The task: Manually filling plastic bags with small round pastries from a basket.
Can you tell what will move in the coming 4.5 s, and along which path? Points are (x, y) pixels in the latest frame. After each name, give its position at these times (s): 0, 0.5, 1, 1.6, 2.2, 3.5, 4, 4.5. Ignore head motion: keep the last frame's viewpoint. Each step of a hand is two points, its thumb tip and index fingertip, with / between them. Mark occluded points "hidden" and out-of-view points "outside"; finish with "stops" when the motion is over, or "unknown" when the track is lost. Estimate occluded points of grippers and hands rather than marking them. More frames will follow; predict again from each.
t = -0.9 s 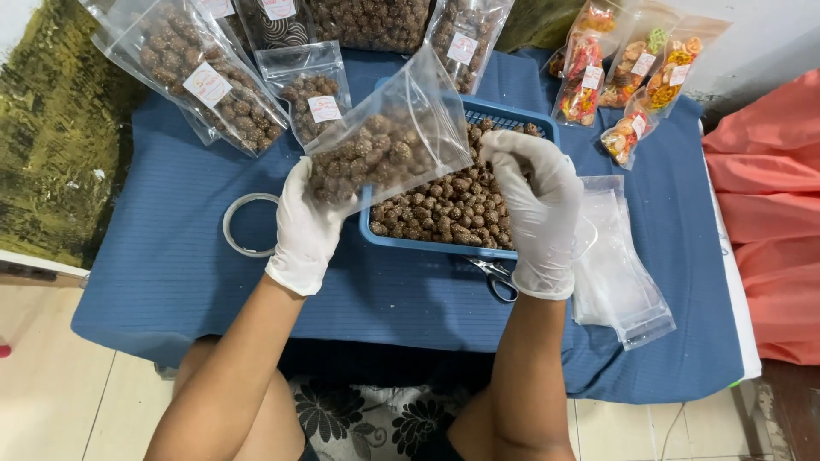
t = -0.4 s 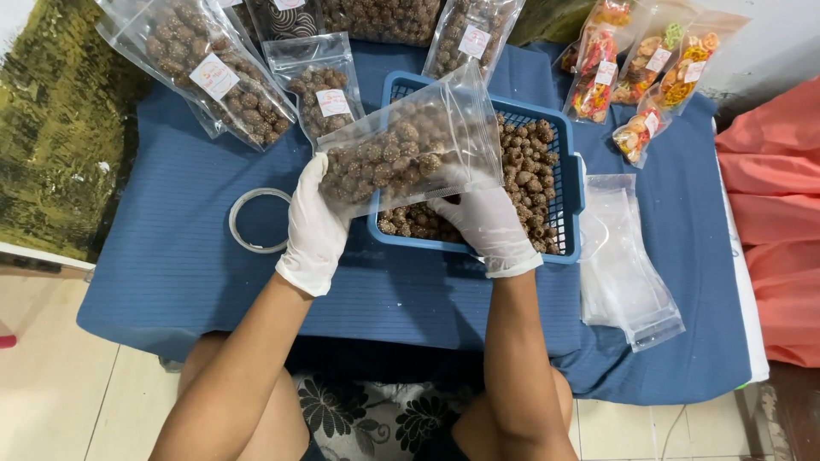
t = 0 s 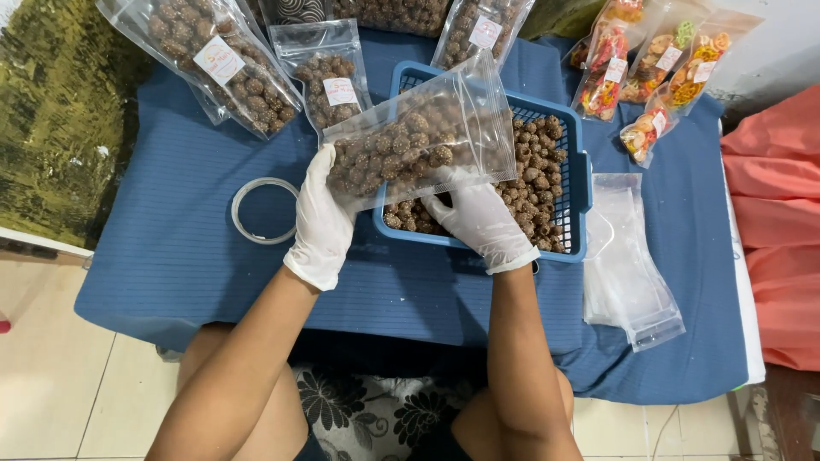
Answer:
small round brown pastry: hidden hidden hidden hidden hidden hidden (526, 148) (592, 160)
right hand: (425, 198)/(426, 179) (414, 202)/(415, 181) (406, 213)/(407, 189) (511, 124)/(484, 125) (435, 186)/(446, 155) (450, 167)/(456, 153) (522, 151)/(525, 123) (615, 161)/(578, 141)

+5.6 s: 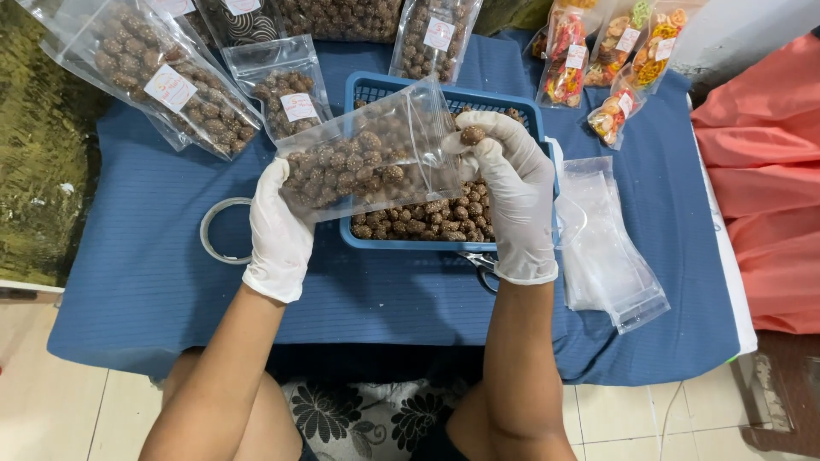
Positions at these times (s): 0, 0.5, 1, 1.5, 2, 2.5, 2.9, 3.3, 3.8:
right hand: (478, 136)/(470, 113) (452, 135)/(449, 114) (378, 202)/(398, 162) (393, 195)/(389, 166) (442, 178)/(464, 144) (486, 174)/(499, 146) (465, 173)/(481, 144) (390, 181)/(389, 146) (459, 174)/(473, 152)

